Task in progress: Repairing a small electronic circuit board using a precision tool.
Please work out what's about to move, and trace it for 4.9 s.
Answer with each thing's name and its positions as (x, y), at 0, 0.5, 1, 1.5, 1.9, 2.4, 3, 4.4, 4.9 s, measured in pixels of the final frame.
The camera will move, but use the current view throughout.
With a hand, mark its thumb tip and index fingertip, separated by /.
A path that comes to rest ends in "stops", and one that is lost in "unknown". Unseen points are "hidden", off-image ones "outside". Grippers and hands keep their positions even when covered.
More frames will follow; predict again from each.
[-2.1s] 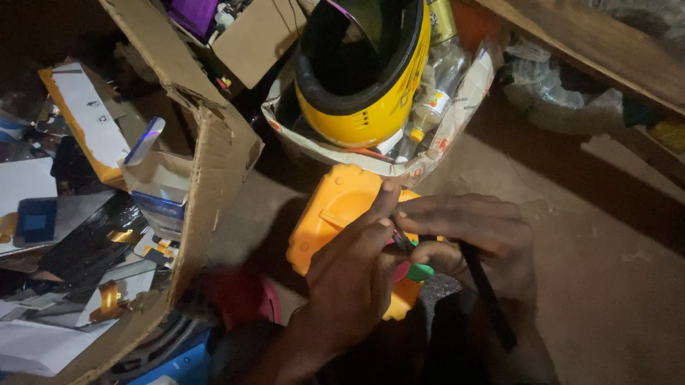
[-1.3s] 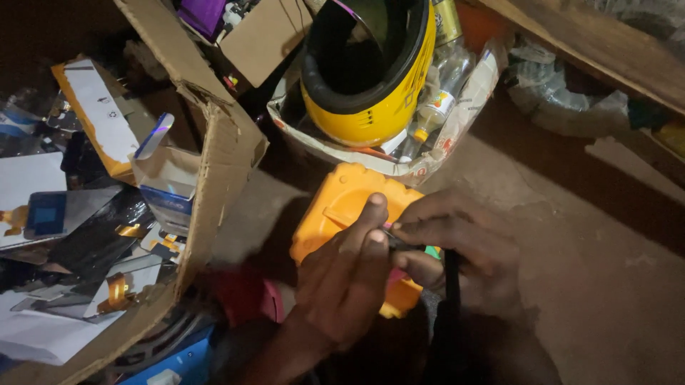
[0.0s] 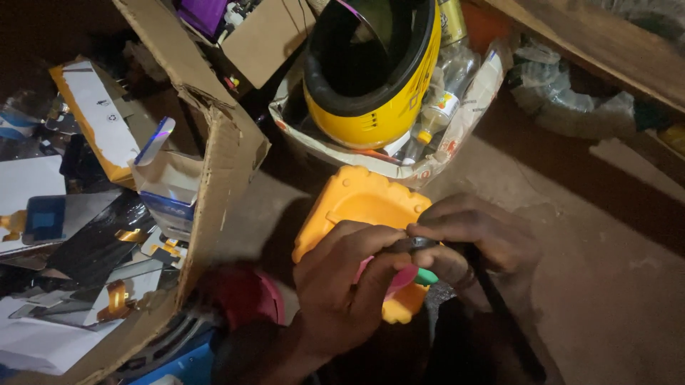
long thin black precision tool: (499, 305) (497, 305) (504, 297) (508, 297) (488, 300) (466, 297) (449, 299) (449, 301) (451, 305)
left hand: (404, 252)/(398, 236) (390, 248)/(390, 241) (392, 253)/(394, 233) (397, 261)/(402, 253) (384, 246)/(391, 238) (394, 237)/(406, 238) (392, 238)/(401, 233) (388, 238)/(398, 224) (386, 243)/(396, 239)
right hand: (423, 257)/(414, 228) (410, 260)/(411, 224) (415, 259)/(416, 226) (416, 260)/(417, 236) (416, 255)/(413, 242) (409, 257)/(423, 270) (399, 262)/(405, 250) (406, 252)/(414, 235) (409, 268)/(412, 246)

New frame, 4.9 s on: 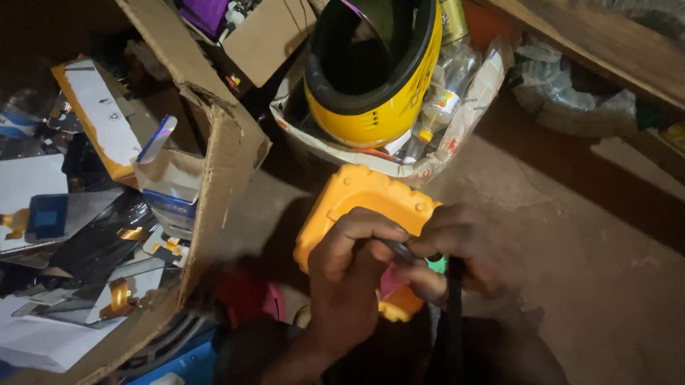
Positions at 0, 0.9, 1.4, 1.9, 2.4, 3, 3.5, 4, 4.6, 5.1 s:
small round black electronic part: (399, 251) (400, 242) (380, 217) (407, 237) (383, 217) (396, 224) (391, 223) (374, 207) hidden hidden
long thin black precision tool: (453, 305) (443, 301) (428, 287) (449, 294) (435, 286) (448, 291) (470, 283) (481, 210) hidden hidden
left hand: (387, 242)/(397, 238) (386, 236)/(399, 231) (368, 220)/(374, 206) (389, 236)/(403, 225) (363, 216)/(372, 206) (378, 225)/(392, 213) (374, 236)/(388, 216) (368, 215)/(380, 198) unknown
right hand: (410, 268)/(414, 246) (404, 253)/(411, 237) (385, 245)/(405, 214) (411, 240)/(422, 223) (391, 247)/(412, 213) (407, 237)/(416, 217) (413, 235)/(411, 217) (402, 209)/(399, 210) unknown

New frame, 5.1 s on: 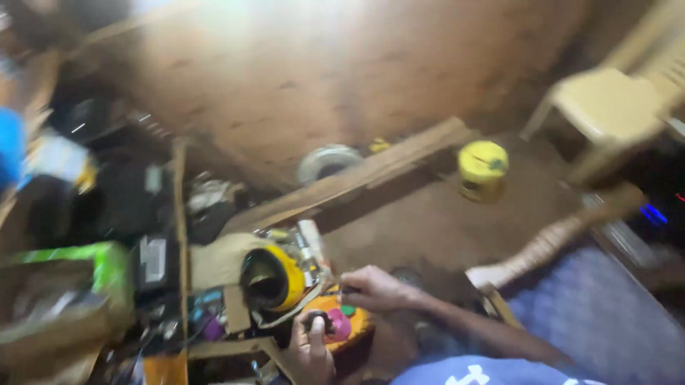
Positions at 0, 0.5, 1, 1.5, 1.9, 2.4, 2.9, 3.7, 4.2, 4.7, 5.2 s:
small round black electronic part: (317, 321) (323, 269) (308, 292) (311, 292) (277, 324) (236, 379) outside (239, 384) (280, 349) (290, 327) outside
long thin black precision tool: (342, 291) (347, 249) (322, 280) (326, 286) (291, 317) (244, 369) outside (246, 374) (288, 337) (302, 315) (232, 370)
left hand: (316, 318)/(319, 315) (333, 269)/(325, 260) (306, 293)/(314, 281) (305, 296)/(317, 297) (272, 326)/(287, 333) (228, 377)/(245, 373) outside outside (286, 352)/(291, 353) (295, 334)/(299, 339) outside
right hand: (340, 298)/(352, 296) (344, 260)/(350, 256) (320, 290)/(341, 289) (318, 294)/(323, 292) (283, 330)/(297, 321) outside/(256, 370) outside outside/(255, 377) (278, 350)/(298, 342) (292, 329)/(309, 323) outside/(235, 381)

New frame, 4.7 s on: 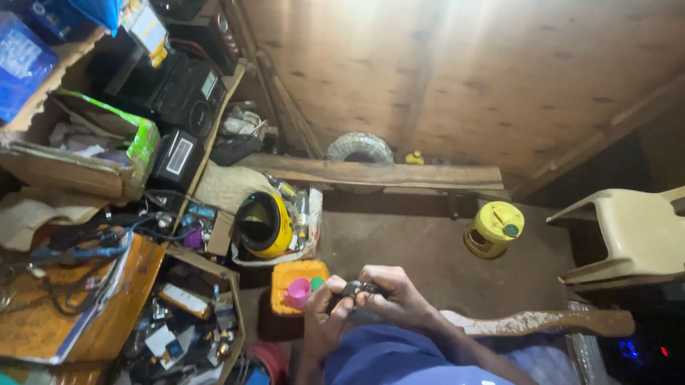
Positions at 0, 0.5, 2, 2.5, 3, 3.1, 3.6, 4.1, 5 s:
small round black electronic part: (352, 289) (268, 289) (147, 361) (160, 341) (168, 347) (178, 338) (214, 324) (195, 322) (202, 317)
long thin black precision tool: (370, 289) (287, 286) (149, 330) (163, 309) (171, 315) (181, 307) (206, 296) (213, 288) (235, 291)
left hand: (351, 298)/(350, 303) (269, 296)/(273, 300) outside/(144, 381) unknown
right hand: (358, 295)/(369, 298) (273, 294)/(283, 295) (132, 360)/(155, 365) (154, 336)/(166, 343) (161, 341)/(171, 345) (174, 335)/(181, 338) (200, 307)/(211, 313) (209, 304)/(217, 311) (221, 316)/(237, 319)

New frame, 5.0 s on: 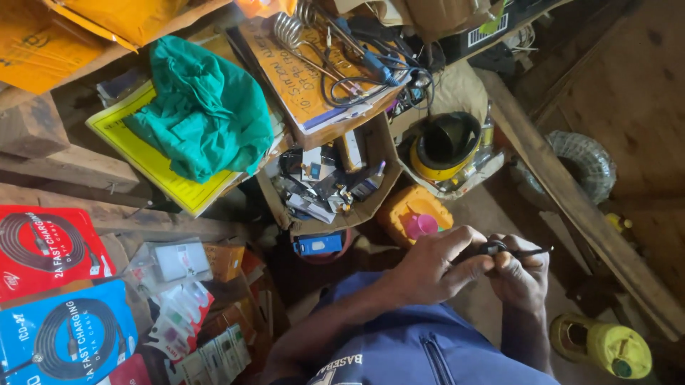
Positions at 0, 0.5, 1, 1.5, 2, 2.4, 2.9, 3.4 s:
small round black electronic part: (490, 248) (493, 259) (490, 237) (491, 227) (486, 215) (449, 204) (453, 199) (445, 201)
long thin black precision tool: (527, 252) (523, 254) (517, 236) (508, 225) (495, 216) (461, 211) (466, 201) (458, 200)
left hand: (489, 261)/(486, 248) (491, 270)/(485, 257) (489, 247)/(481, 239) (489, 243)/(482, 240) (476, 231)/(475, 224) (444, 223)/(445, 205) (446, 218)/(452, 195) (432, 206)/(436, 197)
right hand: (494, 257)/(493, 268) (512, 265)/(502, 278) (495, 246)/(485, 254) (496, 243)/(480, 239) (482, 228)/(474, 229) (450, 219)/(452, 225) (453, 211)/(457, 223) (449, 214)/(448, 213)

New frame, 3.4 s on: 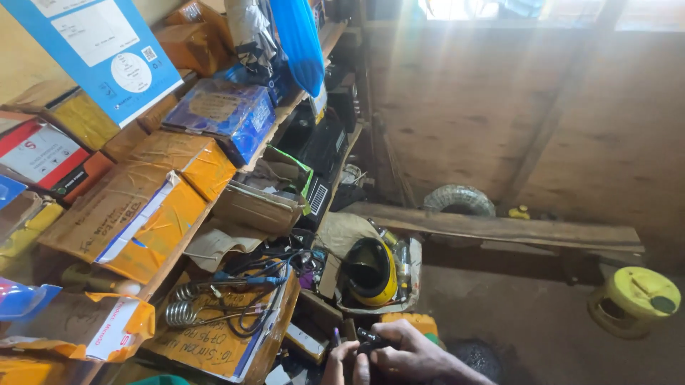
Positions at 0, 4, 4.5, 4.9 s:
small round black electronic part: (365, 344) (360, 354) (367, 359) (378, 367)
long thin black precision tool: (370, 337) (374, 353) (377, 353) (384, 354)
right hand: (372, 354)/(374, 352) (367, 364)/(352, 360) (378, 366)/(364, 367) (384, 369)/(394, 374)

